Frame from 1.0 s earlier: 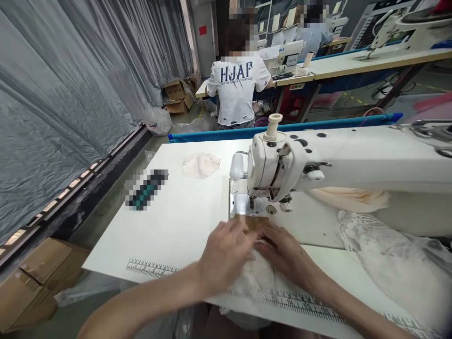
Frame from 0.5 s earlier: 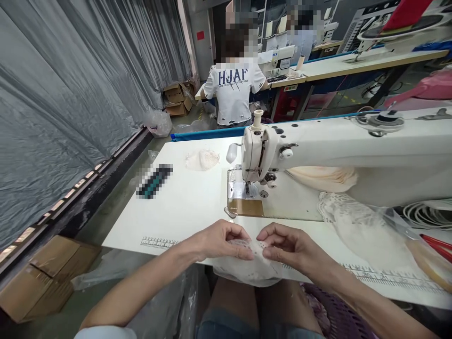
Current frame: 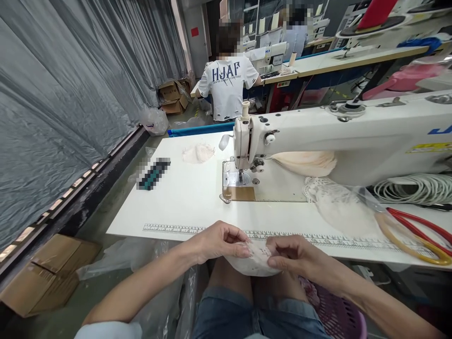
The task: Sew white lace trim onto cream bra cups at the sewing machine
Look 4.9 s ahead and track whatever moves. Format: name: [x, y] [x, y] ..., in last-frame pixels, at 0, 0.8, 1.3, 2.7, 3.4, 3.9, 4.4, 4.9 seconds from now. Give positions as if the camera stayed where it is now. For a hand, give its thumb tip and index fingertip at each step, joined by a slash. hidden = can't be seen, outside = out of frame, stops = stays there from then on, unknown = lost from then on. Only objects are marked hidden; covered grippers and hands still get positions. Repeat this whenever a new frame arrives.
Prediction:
cream bra cup with white lace: [254, 259] [253, 265] [254, 259] [235, 194] [234, 192] [233, 187] [234, 182] [235, 181]
left hand: [256, 255]/[254, 248] [259, 254]/[253, 259] [257, 260]/[253, 259] [237, 179]/[238, 184] [236, 190]/[239, 188] [240, 183]/[236, 184] [234, 181]/[237, 183] [234, 185]/[236, 189]
right hand: [266, 262]/[277, 266] [255, 259]/[271, 268] [257, 252]/[271, 263] [255, 196]/[243, 194] [257, 191]/[243, 191] [255, 187]/[244, 190] [254, 184]/[246, 191] [254, 188]/[245, 194]

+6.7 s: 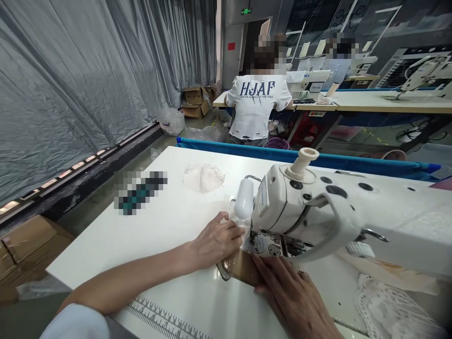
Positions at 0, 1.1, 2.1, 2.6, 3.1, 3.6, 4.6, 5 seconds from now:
cream bra cup with white lace: [234, 221] [198, 320] outside [210, 265] [213, 245] [215, 244] [217, 253] [217, 253]
left hand: [240, 236]/[236, 244] outside outside [241, 243]/[236, 244] [243, 244]/[245, 250] [246, 256]/[245, 257] [252, 280]/[253, 284] [249, 285]/[257, 286]
right hand: [262, 281]/[255, 256] outside outside [274, 286]/[250, 271] [268, 280]/[248, 267] [267, 285]/[255, 274] [270, 264]/[258, 248] [271, 268]/[257, 246]

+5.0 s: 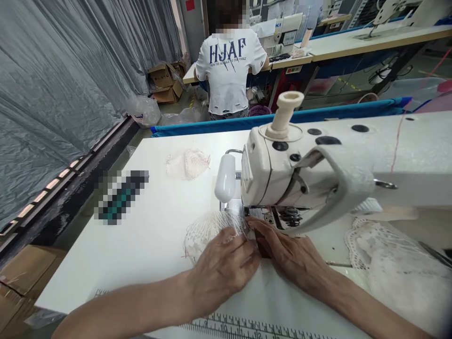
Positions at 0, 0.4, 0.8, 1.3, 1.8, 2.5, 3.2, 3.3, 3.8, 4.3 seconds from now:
cream bra cup with white lace: [215, 237] [212, 229] [214, 217] [215, 210] [214, 206] [214, 197] [235, 243] [240, 252] [240, 252] [266, 274]
left hand: [250, 260]/[258, 259] [243, 239]/[246, 232] [245, 229]/[239, 232] [239, 221]/[240, 223] [239, 227]/[248, 233] [237, 216]/[245, 217] unknown
right hand: [269, 237]/[252, 220] [278, 247]/[254, 241] [278, 245]/[252, 235] [278, 242]/[253, 233] [273, 249]/[254, 244] [263, 249]/[251, 234] outside/[315, 322] outside outside/[416, 311] outside

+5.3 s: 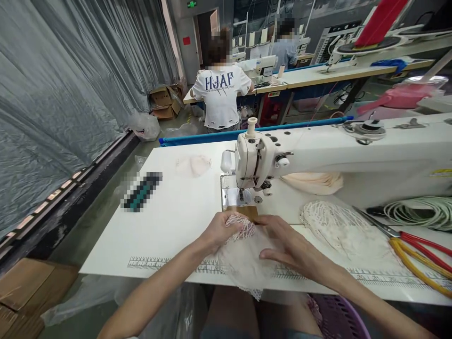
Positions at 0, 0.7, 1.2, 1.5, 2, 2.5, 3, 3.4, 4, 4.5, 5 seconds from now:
white lace piece: [245, 250] [251, 239] [286, 270] [255, 243] [261, 246] [257, 242] [257, 263] [263, 247] [252, 232] [248, 222] [243, 206]
sheer cream mesh cup lining: [251, 266] [325, 282] [304, 298] [293, 307] [268, 261] [261, 251] [261, 274] [272, 267] [255, 241] [249, 229] [243, 209]
left hand: [250, 222]/[250, 220] [250, 215]/[249, 217] [283, 228]/[283, 228] [275, 248]/[273, 229] [244, 220]/[239, 225] [250, 229]/[243, 220] [254, 263]/[246, 254] [246, 243]/[245, 231] [242, 211]/[247, 214] [235, 208]/[246, 205] [228, 190]/[234, 190]
right hand: [261, 248]/[257, 222] [332, 265]/[322, 268] unknown

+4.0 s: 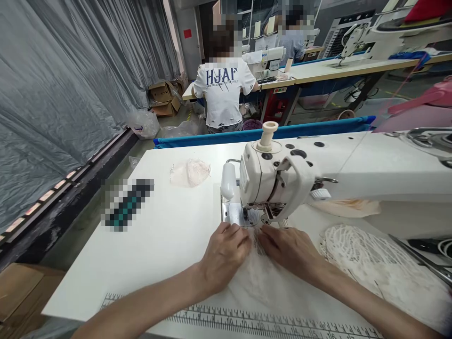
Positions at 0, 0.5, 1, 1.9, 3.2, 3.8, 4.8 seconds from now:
white lace piece: [258, 268] [253, 255] [246, 229] [242, 230] [247, 229] [246, 225] [242, 216]
sheer cream mesh cup lining: [261, 281] [255, 265] [246, 233] [243, 233] [247, 231] [247, 227] [242, 217]
left hand: [245, 240]/[252, 243] [236, 233]/[250, 230] [227, 207]/[235, 207] [234, 224]/[239, 230] [237, 239]/[235, 249] [241, 240]/[250, 237] [244, 231]/[250, 223]
right hand: [263, 232]/[270, 246] [270, 245]/[257, 243] [266, 225]/[255, 223] [255, 237]/[248, 230] [263, 254]/[252, 250] [257, 266]/[251, 239] [258, 249]/[249, 225]

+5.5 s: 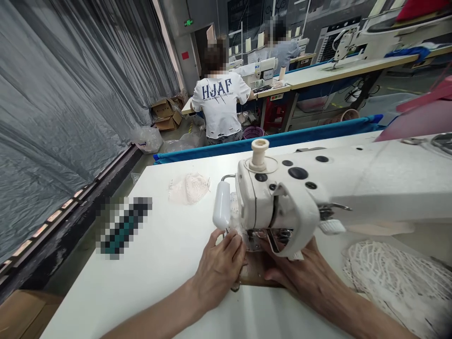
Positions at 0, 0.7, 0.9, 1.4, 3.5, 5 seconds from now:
white lace piece: [242, 226] [213, 278] [206, 303] [210, 316] [219, 239] [213, 224]
sheer cream mesh cup lining: [242, 226] [208, 279] [200, 304] [206, 323] [212, 235] [209, 224]
left hand: [246, 253]/[247, 252] [208, 330]/[222, 330] outside [233, 264]/[237, 254] [237, 228]/[236, 246] unknown
right hand: [268, 265]/[263, 252] [265, 290]/[252, 287] [271, 310]/[252, 308] [269, 295]/[252, 292] [260, 277]/[252, 256] [262, 276]/[253, 258]

